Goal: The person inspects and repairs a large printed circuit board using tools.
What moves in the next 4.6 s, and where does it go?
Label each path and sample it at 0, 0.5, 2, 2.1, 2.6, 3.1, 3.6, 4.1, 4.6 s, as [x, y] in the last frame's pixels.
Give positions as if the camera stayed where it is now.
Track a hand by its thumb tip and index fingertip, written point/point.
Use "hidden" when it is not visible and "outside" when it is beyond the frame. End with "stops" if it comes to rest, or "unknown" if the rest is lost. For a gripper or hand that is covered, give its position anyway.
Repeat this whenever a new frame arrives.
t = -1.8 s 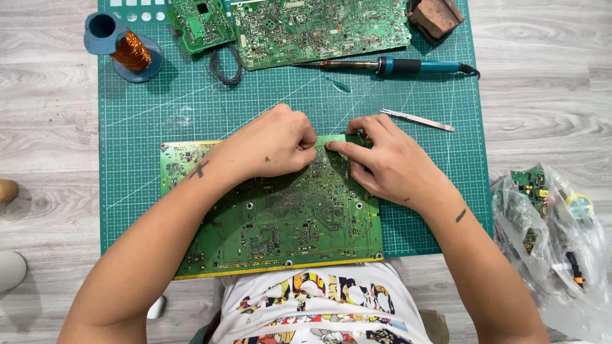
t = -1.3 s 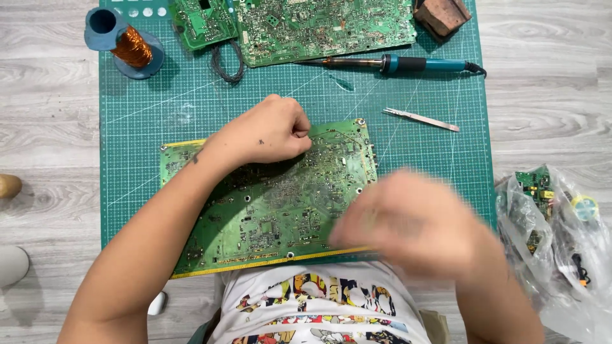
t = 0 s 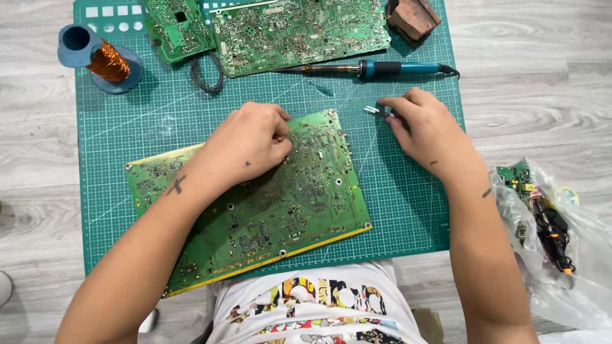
metal tweezers: [392, 117] [366, 142] [345, 145] [345, 145] [353, 139] [345, 147] [353, 143] [354, 138] [351, 138]
left hand: [285, 142]/[281, 142] [293, 153]/[284, 158] [305, 151]/[285, 149] [306, 151]/[283, 145] [288, 141]/[284, 145] [289, 138]/[282, 143] [292, 154]/[287, 156] [297, 161]/[289, 164] [295, 159]/[284, 163]
right hand: [388, 121]/[383, 101] [358, 140]/[348, 127] [340, 156]/[330, 143] [340, 156]/[330, 142] [340, 149]/[333, 137] [340, 151]/[336, 139] [347, 143]/[345, 132] [355, 145]/[344, 141] [355, 142]/[343, 139]

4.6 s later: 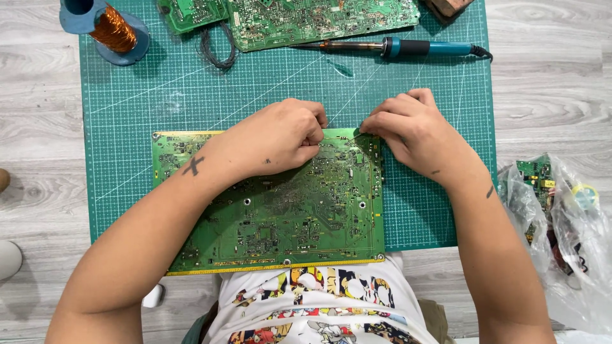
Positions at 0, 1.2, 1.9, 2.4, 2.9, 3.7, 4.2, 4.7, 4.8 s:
metal tweezers: [377, 130] [380, 145] [373, 148] [369, 143] [368, 145] [366, 145] [357, 144] [351, 145] [350, 146]
right hand: [377, 134]/[366, 130] [362, 144]/[355, 133] [359, 145]/[354, 137] [357, 145]/[355, 135] [352, 144]/[350, 135] [350, 142]/[352, 133] [348, 146]/[342, 134] [341, 146]/[335, 135] [341, 146]/[335, 134]

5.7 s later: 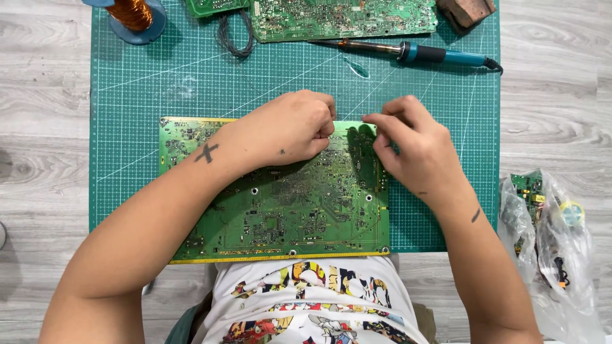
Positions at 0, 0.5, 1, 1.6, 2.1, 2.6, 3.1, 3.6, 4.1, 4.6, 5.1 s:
metal tweezers: [390, 141] [380, 144] [378, 143] [390, 138] [401, 133] [389, 132] [389, 132] [404, 132] [398, 126] [457, 127] [446, 117]
left hand: [324, 141]/[316, 143] [324, 141]/[315, 144] [325, 141]/[318, 144] [323, 141]/[318, 143] [324, 141]/[318, 143] [324, 141]/[319, 144] [325, 141]/[321, 142] [325, 141]/[319, 142] [325, 142]/[320, 142] [334, 152]/[323, 149] [332, 153]/[323, 150]
right hand: [376, 134]/[365, 119] [359, 138]/[358, 129] [359, 136]/[358, 129] [359, 137]/[361, 132] [361, 139]/[362, 132] [363, 138]/[366, 129] [362, 138]/[364, 131] [362, 140]/[364, 133] [373, 135]/[369, 120] [454, 101]/[446, 82] [399, 123]/[392, 118]

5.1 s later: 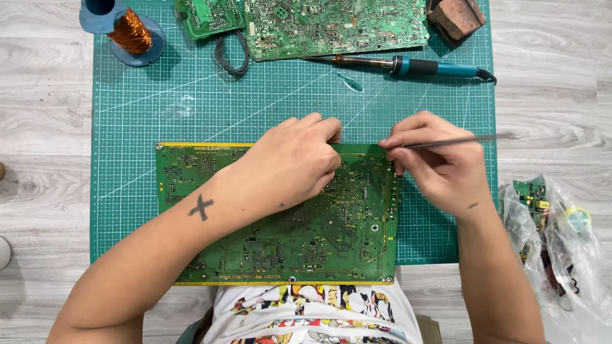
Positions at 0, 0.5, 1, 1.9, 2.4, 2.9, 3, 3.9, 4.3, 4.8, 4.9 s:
metal tweezers: [447, 142] [409, 144] [406, 146] [398, 137] [387, 136] [431, 105] [447, 96] [445, 153] [441, 159] [434, 156] [434, 156]
short thin copper wire: hidden [353, 154] [352, 154] [351, 155] [349, 154] [354, 154] [355, 155] [368, 158] [363, 158] stops
left hand: [330, 177]/[320, 174] [328, 170]/[321, 169] [328, 168]/[321, 167] [325, 167]/[320, 165] [324, 164]/[323, 161] [324, 169]/[322, 167] [326, 170]/[319, 170] [342, 182]/[322, 179] [340, 179]/[324, 176] [335, 174]/[320, 173] [333, 174]/[319, 172]
right hand: [399, 147]/[391, 142] [373, 156]/[373, 149] [372, 155]/[371, 150] [366, 152]/[366, 147] [363, 151]/[362, 145] [385, 137]/[385, 131] [402, 126]/[404, 118] [394, 156]/[401, 149] [389, 156]/[391, 154] [386, 154]/[385, 150] [386, 154]/[384, 150]

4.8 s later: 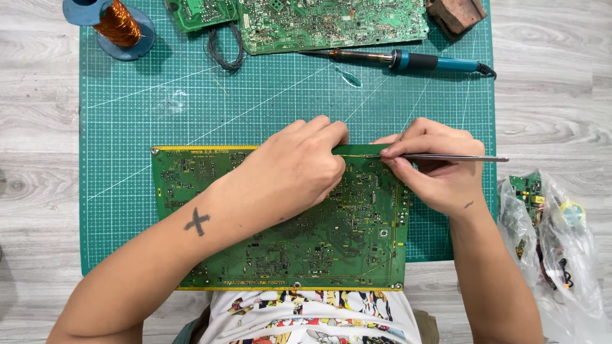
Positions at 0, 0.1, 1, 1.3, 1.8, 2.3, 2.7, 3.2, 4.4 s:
metal tweezers: [438, 158] [438, 158] [445, 138] [444, 140] [442, 140] [441, 142] [443, 143] [443, 144] [445, 149]
right hand: [389, 155]/[387, 151] [388, 155]/[386, 151] [398, 151]/[409, 145] [391, 152]/[405, 149] [389, 153]/[408, 151] [387, 153]/[407, 153] stops

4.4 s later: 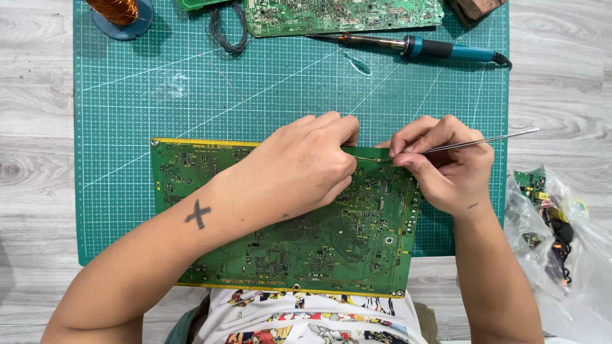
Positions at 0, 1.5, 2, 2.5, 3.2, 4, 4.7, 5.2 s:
metal tweezers: [459, 145] [461, 163] [453, 168] [449, 141] [407, 113] [427, 120] [387, 142] [375, 147]
left hand: [348, 177]/[338, 164] [347, 181]/[329, 174] [345, 180]/[329, 172] [352, 166]/[336, 159] [326, 158]/[308, 151] [322, 142]/[306, 135] [311, 147]/[296, 143] [314, 140]/[285, 140]
right hand: [397, 153]/[420, 152] [403, 160]/[412, 159] [389, 162]/[393, 155] [399, 143]/[399, 140] [409, 125]/[422, 117] [408, 131]/[420, 114] [403, 151]/[377, 134] [386, 159]/[366, 141]

